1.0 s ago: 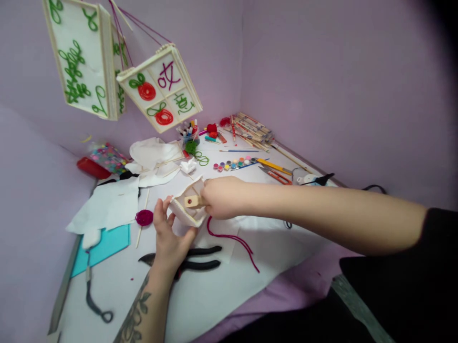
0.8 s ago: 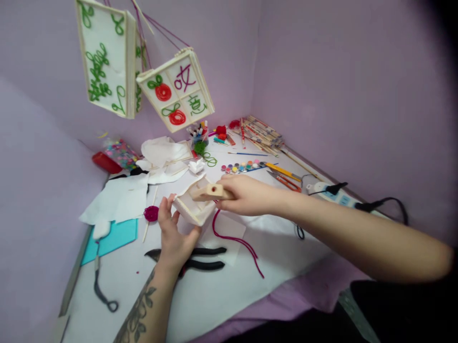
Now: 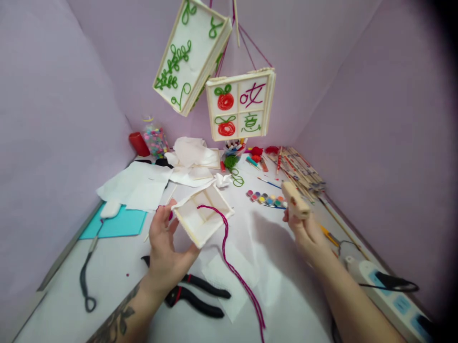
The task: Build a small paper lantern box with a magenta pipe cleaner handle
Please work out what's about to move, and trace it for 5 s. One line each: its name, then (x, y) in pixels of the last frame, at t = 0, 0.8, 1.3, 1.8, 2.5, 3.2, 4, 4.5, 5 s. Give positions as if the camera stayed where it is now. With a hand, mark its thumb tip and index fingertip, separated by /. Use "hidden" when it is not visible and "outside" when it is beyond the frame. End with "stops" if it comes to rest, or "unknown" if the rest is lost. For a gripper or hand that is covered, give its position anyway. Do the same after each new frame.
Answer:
small white paper lantern box with magenta cord: (203, 213) (209, 220) (210, 224) (207, 221) (182, 223) (220, 226) (219, 227) (218, 226) (215, 229)
beige hot glue gun: (295, 201) (262, 228) (260, 224) (259, 223) (258, 222) (264, 225) (264, 225) (264, 225) (259, 225)
left hand: (202, 241)/(161, 210) (207, 248)/(167, 215) (210, 255)/(164, 218) (197, 242)/(182, 227) (186, 258)/(193, 272) (214, 250)/(192, 204) (212, 254)/(181, 200) (210, 248)/(183, 201) (206, 260)/(177, 199)
right hand: (291, 215)/(285, 207) (278, 223)/(260, 218) (280, 221)/(263, 212) (277, 222)/(263, 212) (272, 221)/(264, 210) (337, 272)/(320, 272) unknown

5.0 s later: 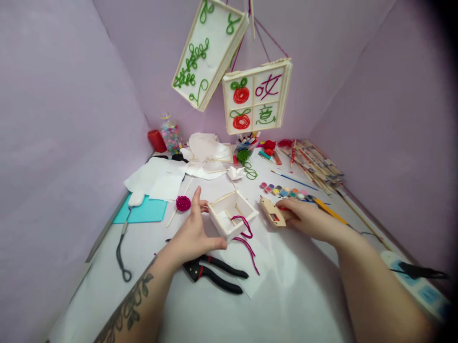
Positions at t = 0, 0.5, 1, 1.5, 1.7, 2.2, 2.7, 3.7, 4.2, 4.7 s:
small white paper lantern box with magenta cord: (233, 214) (237, 225) (236, 228) stops
beige hot glue gun: (274, 213) (268, 218) (253, 218) (245, 219) (243, 219) (242, 219) (242, 217) (246, 209) (249, 204) (252, 200)
left hand: (226, 241)/(197, 187) (219, 238)/(218, 225) (216, 226)/(215, 233) (210, 226)/(212, 235) stops
right hand: (290, 219)/(277, 212) (266, 235)/(266, 237) (251, 230)/(259, 230) (243, 230)/(252, 229) (240, 232)/(248, 231) (239, 232)/(247, 231) (239, 229)/(248, 228) (243, 220)/(242, 215) (245, 214)/(243, 208) (249, 210)/(250, 208)

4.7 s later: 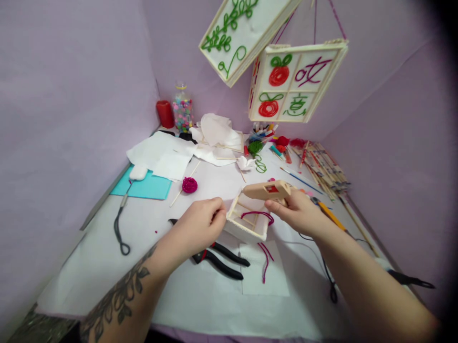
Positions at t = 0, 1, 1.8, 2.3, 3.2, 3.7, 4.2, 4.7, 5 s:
small white paper lantern box with magenta cord: (248, 217) (249, 214) (251, 210) (245, 207) (239, 204) stops
beige hot glue gun: (268, 191) (274, 185) (281, 188) (325, 186) (281, 225) stops
left hand: (222, 212)/(222, 222) (227, 209)/(231, 184) (257, 239)/(232, 187) (238, 228)/(222, 180) (236, 226)/(218, 172) (239, 228)/(219, 175) stops
right hand: (265, 201)/(263, 200) (266, 195)/(263, 197) (272, 198)/(272, 197) (307, 197)/(296, 194) (242, 181)/(235, 180) (241, 182)/(238, 187) (244, 183)/(235, 185) (243, 192)/(229, 189) (240, 188)/(226, 188)

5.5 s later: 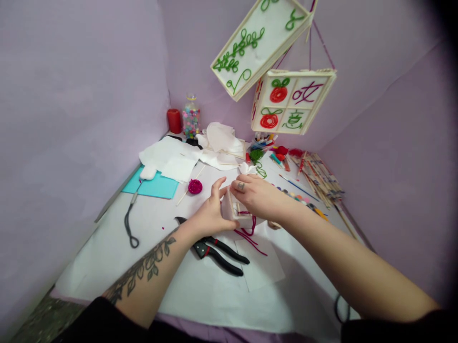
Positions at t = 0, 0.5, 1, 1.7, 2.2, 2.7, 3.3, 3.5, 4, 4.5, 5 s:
right hand: (236, 197)/(234, 199) (262, 186)/(248, 183) (263, 201)/(248, 194) (266, 200)/(254, 193) (271, 184)/(260, 185) (254, 187)/(257, 193) (250, 189)/(248, 193) (246, 190)/(248, 195) (240, 190)/(240, 193) (237, 189)/(235, 190) (234, 189)/(234, 191)

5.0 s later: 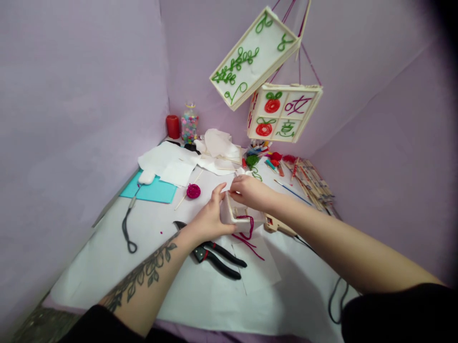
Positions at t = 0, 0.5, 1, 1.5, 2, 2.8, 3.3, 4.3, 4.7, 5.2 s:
left hand: (237, 230)/(224, 184) (237, 229)/(225, 184) (237, 229)/(225, 183) (236, 229)/(222, 181) (237, 229)/(222, 180) (239, 234)/(218, 178) (231, 198)/(229, 201) (242, 194)/(235, 197) (246, 193)/(240, 196) (251, 195)/(248, 195)
right hand: (232, 193)/(231, 196) (231, 194)/(229, 197) (235, 191)/(230, 192) (233, 193)/(231, 196) (233, 198)/(234, 200) (276, 177)/(275, 175) (279, 207)/(274, 212) (270, 220)/(262, 218) stops

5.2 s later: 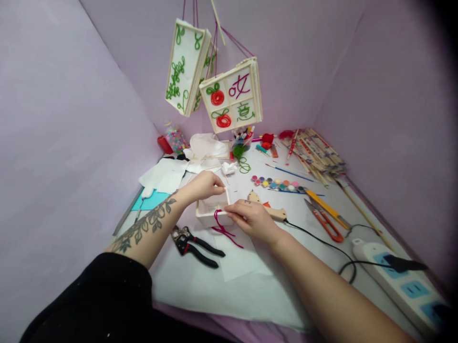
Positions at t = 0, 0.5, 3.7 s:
left hand: (222, 189)/(224, 190) (222, 191)/(223, 194) (198, 219)/(176, 188)
right hand: (229, 213)/(223, 213) (229, 213)/(223, 213) (325, 202)/(322, 204)

